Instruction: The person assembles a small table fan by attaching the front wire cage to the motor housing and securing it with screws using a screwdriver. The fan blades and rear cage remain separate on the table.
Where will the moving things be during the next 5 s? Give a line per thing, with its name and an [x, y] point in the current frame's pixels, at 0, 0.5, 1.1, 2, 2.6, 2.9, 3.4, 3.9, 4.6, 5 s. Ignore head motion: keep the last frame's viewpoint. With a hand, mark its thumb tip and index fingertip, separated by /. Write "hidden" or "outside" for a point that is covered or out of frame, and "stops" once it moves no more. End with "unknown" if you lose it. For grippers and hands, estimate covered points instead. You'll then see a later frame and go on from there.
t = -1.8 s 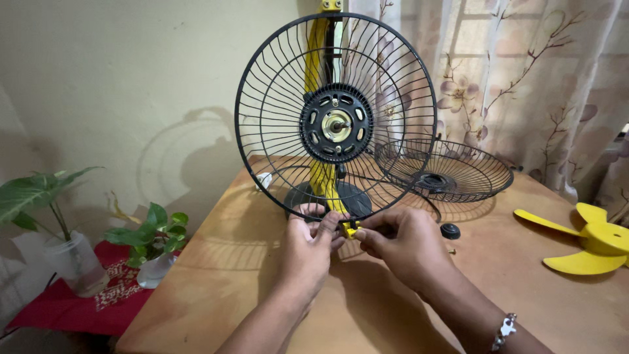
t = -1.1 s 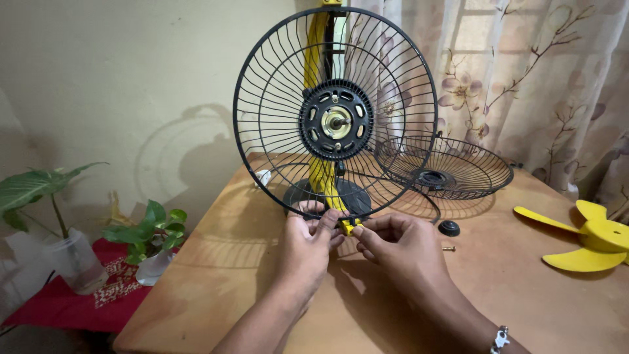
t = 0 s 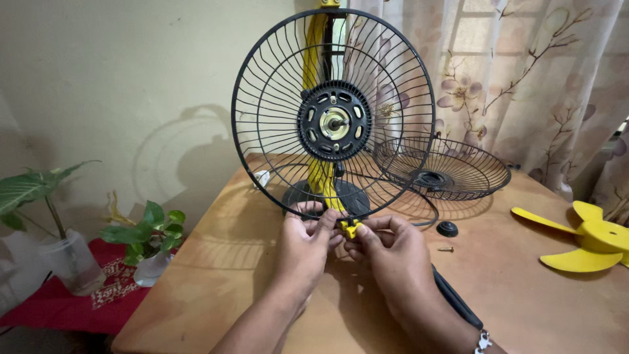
black-handled screwdriver: [450, 293] [450, 293] hidden hidden hidden hidden hidden [437, 257] [383, 259] [370, 240]
left hand: [331, 212]/[321, 208] [348, 228]/[323, 207] [345, 226]/[320, 205] [348, 227]/[327, 207] [343, 222]/[322, 206] [344, 223]/[322, 205] [345, 226]/[322, 207] [342, 227]/[316, 209] [345, 224]/[321, 208] [348, 227]/[323, 208]
right hand: [358, 226]/[359, 227] [359, 223]/[362, 231] [364, 226]/[356, 228] [371, 206]/[371, 215] [358, 223]/[361, 217] [358, 229]/[364, 219] [363, 231]/[365, 217] [443, 276]/[446, 263] [388, 276]/[381, 241] [394, 273]/[389, 256]

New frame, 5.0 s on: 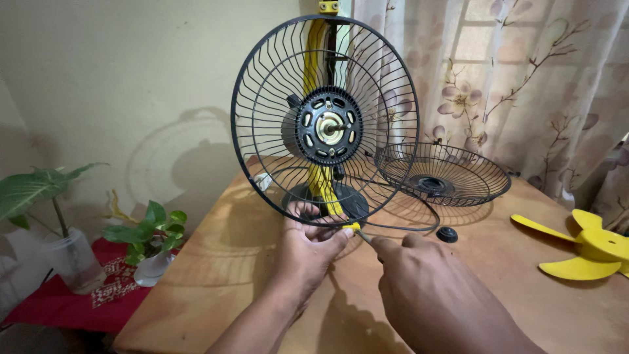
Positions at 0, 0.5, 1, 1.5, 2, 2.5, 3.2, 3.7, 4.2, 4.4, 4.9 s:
black-handled screwdriver: [371, 243] [383, 260] [388, 256] [393, 252] [393, 249] [393, 255] [393, 255] [396, 253] [390, 256] stops
left hand: [348, 230]/[323, 211] [349, 231]/[323, 212] [352, 232]/[325, 211] [353, 232]/[325, 212] [339, 215]/[321, 211] stops
right hand: [393, 277]/[389, 259] [401, 278]/[396, 258] [393, 266]/[406, 247] [395, 263]/[413, 243] [395, 255]/[411, 258] [403, 274]/[404, 247] [391, 267]/[393, 243] [400, 264]/[412, 243] [391, 271]/[405, 244] [398, 267]/[406, 251] [399, 282]/[404, 250]

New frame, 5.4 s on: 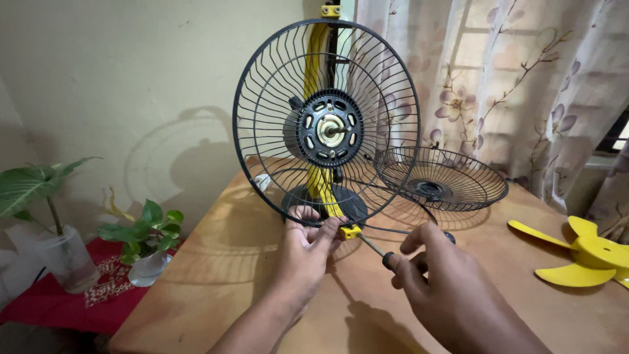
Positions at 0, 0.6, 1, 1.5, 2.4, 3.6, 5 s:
right hand: [400, 272]/[414, 265] [395, 254]/[396, 280] [399, 279]/[407, 254] [403, 260]/[408, 267] [403, 264]/[400, 273] [391, 279]/[395, 263] [392, 281]/[391, 257]

